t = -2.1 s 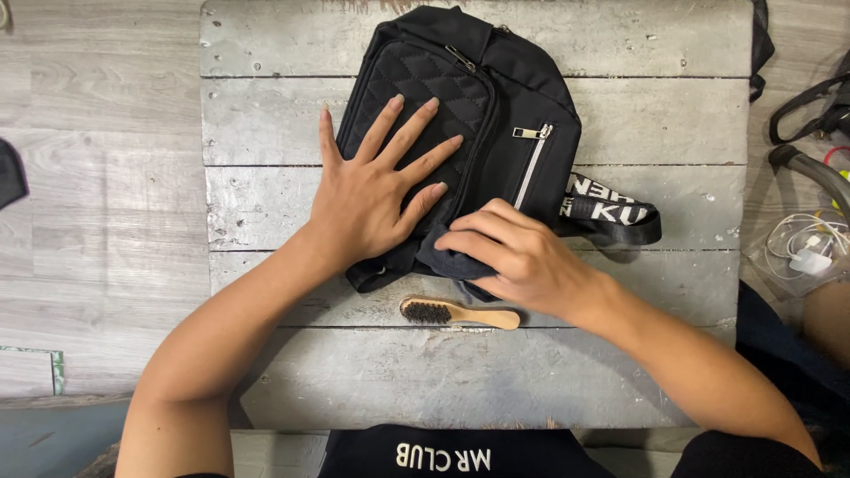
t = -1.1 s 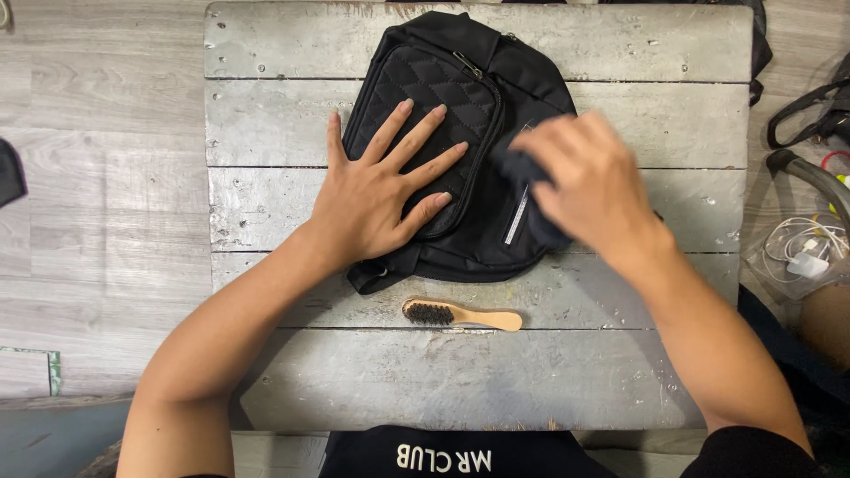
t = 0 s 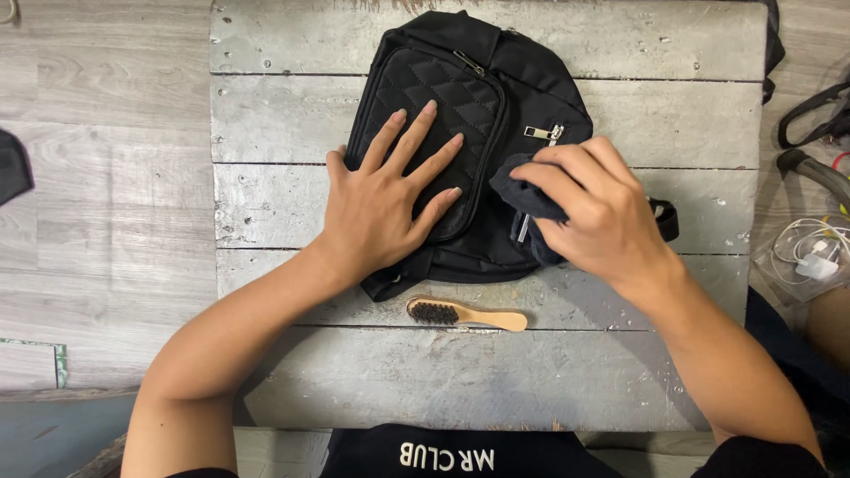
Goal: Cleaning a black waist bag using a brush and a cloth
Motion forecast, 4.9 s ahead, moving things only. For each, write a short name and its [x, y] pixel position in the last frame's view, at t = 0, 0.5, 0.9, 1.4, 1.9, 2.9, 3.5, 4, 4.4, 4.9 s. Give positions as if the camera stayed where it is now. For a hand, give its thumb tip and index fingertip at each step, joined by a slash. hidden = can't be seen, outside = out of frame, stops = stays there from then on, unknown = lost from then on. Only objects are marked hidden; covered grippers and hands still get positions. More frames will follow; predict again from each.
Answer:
dark blue-grey cloth: [529, 199] [514, 248] [538, 208] [496, 258] [555, 183] [525, 99] [532, 123] [540, 140] [500, 223] [490, 262]
left hand: [457, 191]/[460, 136] [456, 199]/[460, 138] [458, 204]/[463, 136] [458, 201]/[465, 136] [459, 205]/[471, 140] [457, 214]/[475, 156] [459, 212]/[477, 153] [464, 218]/[483, 161] stops
right hand: [547, 188]/[519, 171] [523, 243]/[494, 227] [541, 194]/[512, 177] [522, 255]/[482, 248] [551, 168]/[549, 154] [532, 60]/[524, 27] [510, 99]/[501, 76] [539, 135]/[524, 109] [507, 211]/[483, 199] [505, 256]/[476, 243]

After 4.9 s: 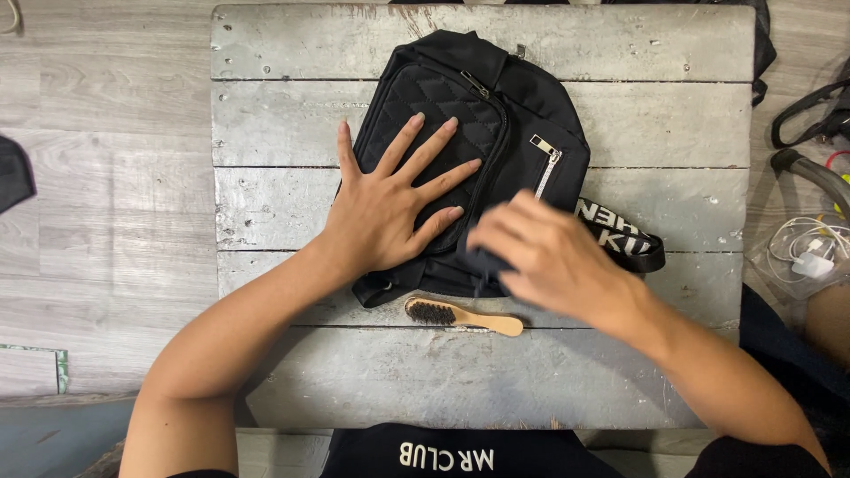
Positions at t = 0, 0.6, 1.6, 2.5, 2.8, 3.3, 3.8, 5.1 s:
black quilted bag: [467, 163] [468, 165] [460, 152] [438, 130] [442, 140] [450, 150] [449, 148] [456, 159]
dark blue-grey cloth: [485, 259] [512, 248] [679, 128] stops
wooden brush: [464, 316] [464, 316] [464, 316] [480, 277] [553, 189] [541, 186] [509, 210] [526, 173]
left hand: [461, 214]/[479, 158] [462, 216]/[480, 161] [468, 239]/[486, 194] [449, 188]/[442, 122] [445, 178]/[444, 112] [428, 147]/[379, 72] [460, 236]/[491, 168] [412, 144]/[421, 106]
right hand: [501, 256]/[472, 243] [497, 212]/[491, 211] [603, 162]/[650, 83] [511, 276]/[496, 265] [556, 207]/[560, 186] [565, 191]/[554, 182] [528, 219]/[527, 198] [545, 187]/[530, 164]

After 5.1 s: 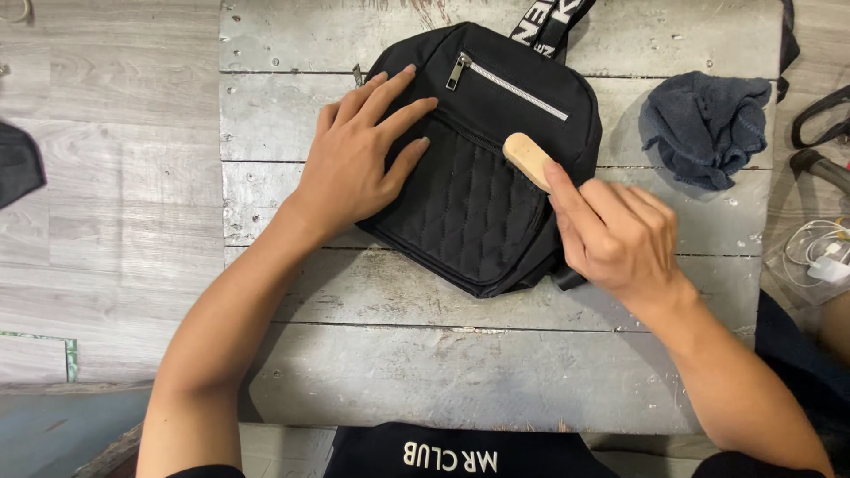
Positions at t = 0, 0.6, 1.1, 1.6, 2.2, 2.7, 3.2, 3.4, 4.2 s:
black quilted bag: [469, 157] [478, 176] [488, 190] [501, 188] [507, 192] [510, 191] [509, 190] [509, 189] [486, 175]
wooden brush: [542, 173] [468, 256] [512, 189] [452, 257] [470, 224] [482, 243] [522, 187] [490, 233] [537, 183]
left hand: [424, 141]/[434, 102] [434, 140]/[439, 128] [441, 152]/[444, 153] [439, 138]/[450, 153] [445, 141]/[459, 158] [456, 155]/[458, 156] [458, 168]/[463, 155] [452, 164]/[456, 154] [429, 145]/[438, 138]
right hand: [561, 187]/[546, 163] [488, 266]/[464, 248] [535, 210]/[513, 188] [483, 270]/[452, 254] [498, 239]/[471, 228] [515, 258]/[500, 251] [535, 221]/[528, 215] [515, 248]/[522, 261] [554, 201]/[539, 174]

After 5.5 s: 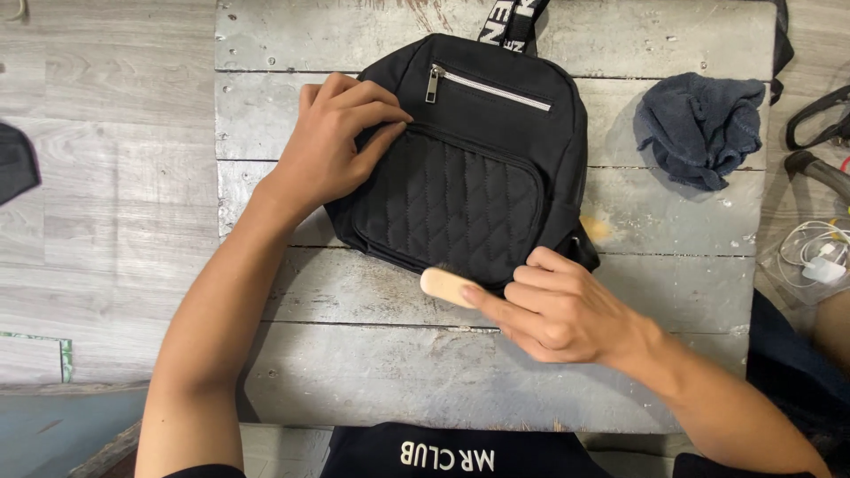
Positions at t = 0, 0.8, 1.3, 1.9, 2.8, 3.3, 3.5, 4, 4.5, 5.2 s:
black quilted bag: [458, 162] [456, 159] [454, 163] [455, 164] [472, 187] [486, 198] stops
wooden brush: [465, 293] [487, 282] [533, 225] [500, 256] [521, 191] [497, 218] [493, 216] [494, 204] [447, 258] [480, 228]
left hand: [402, 127]/[410, 124] [399, 126]/[409, 120] [400, 126]/[410, 121] [399, 128]/[409, 122] [416, 179]/[394, 179] [415, 218]/[403, 217] [419, 207]/[413, 220] stops
right hand: [491, 302]/[464, 285] [514, 293]/[487, 280] [556, 242]/[542, 225] [533, 267]/[505, 255] [543, 222]/[519, 192] [520, 245]/[494, 220] [519, 242]/[494, 214] [512, 237]/[490, 206] [474, 282]/[448, 260] [512, 254]/[485, 223]

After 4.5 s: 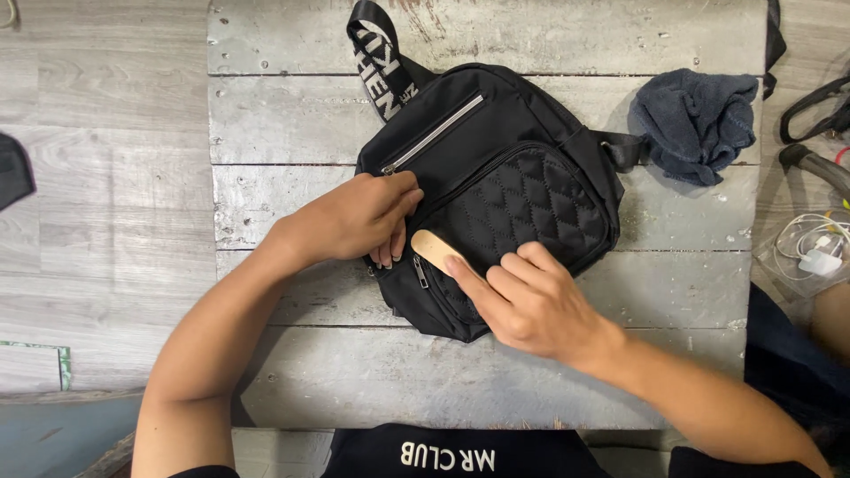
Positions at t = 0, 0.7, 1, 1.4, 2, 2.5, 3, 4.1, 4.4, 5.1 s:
black quilted bag: [487, 198] [487, 196] [487, 196] [488, 196] [469, 182] [468, 180] [465, 179] [457, 173] [445, 163] [445, 162]
wooden brush: [449, 260] [481, 229] [544, 174] [551, 176] [489, 235] [463, 267] [487, 227] [496, 228] [562, 161] [466, 277]
left hand: [420, 204]/[414, 229] [420, 203]/[413, 227] [419, 193]/[398, 218] [435, 201]/[406, 218] [421, 192]/[396, 194] [423, 183]/[400, 194] [419, 181]/[397, 196] [416, 177]/[387, 183] [407, 170]/[377, 180] [405, 167]/[378, 183]
right hand: [476, 284]/[449, 262] [514, 255]/[486, 225] [561, 197]/[552, 165] [559, 204]/[550, 176] [519, 260]/[487, 235] [491, 288]/[466, 274] [522, 253]/[487, 228] [525, 246]/[497, 235] [576, 190]/[558, 164] [506, 275]/[476, 261]

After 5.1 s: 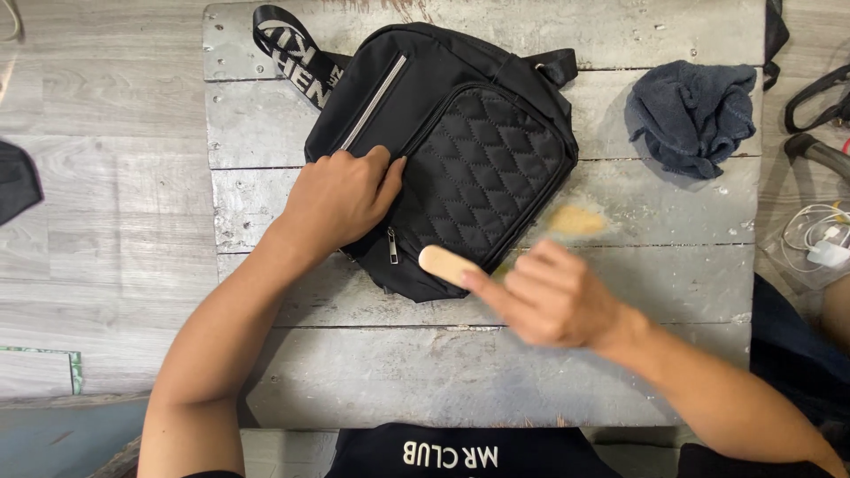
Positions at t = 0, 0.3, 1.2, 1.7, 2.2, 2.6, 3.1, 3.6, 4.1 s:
black quilted bag: [441, 159] [440, 158] [438, 157] [439, 156] [439, 160] [448, 168] [453, 175] stops
wooden brush: [464, 274] [478, 247] [468, 267] [458, 273] [523, 163] [516, 167] [505, 162] [453, 236] [467, 214]
left hand: [401, 165]/[375, 182] [400, 164]/[375, 181] [397, 160]/[375, 181] [399, 160]/[375, 174] [402, 168]/[377, 177] [413, 181]/[394, 193] [417, 191]/[402, 200] [415, 170]/[403, 173] [411, 171]/[404, 170]
right hand: [504, 271]/[473, 257] [506, 256]/[480, 249] [503, 285]/[470, 270] [486, 277]/[468, 262] [537, 180]/[532, 152] [537, 187]/[521, 163] [526, 200]/[502, 170] [480, 254]/[451, 236] [495, 234]/[468, 214]

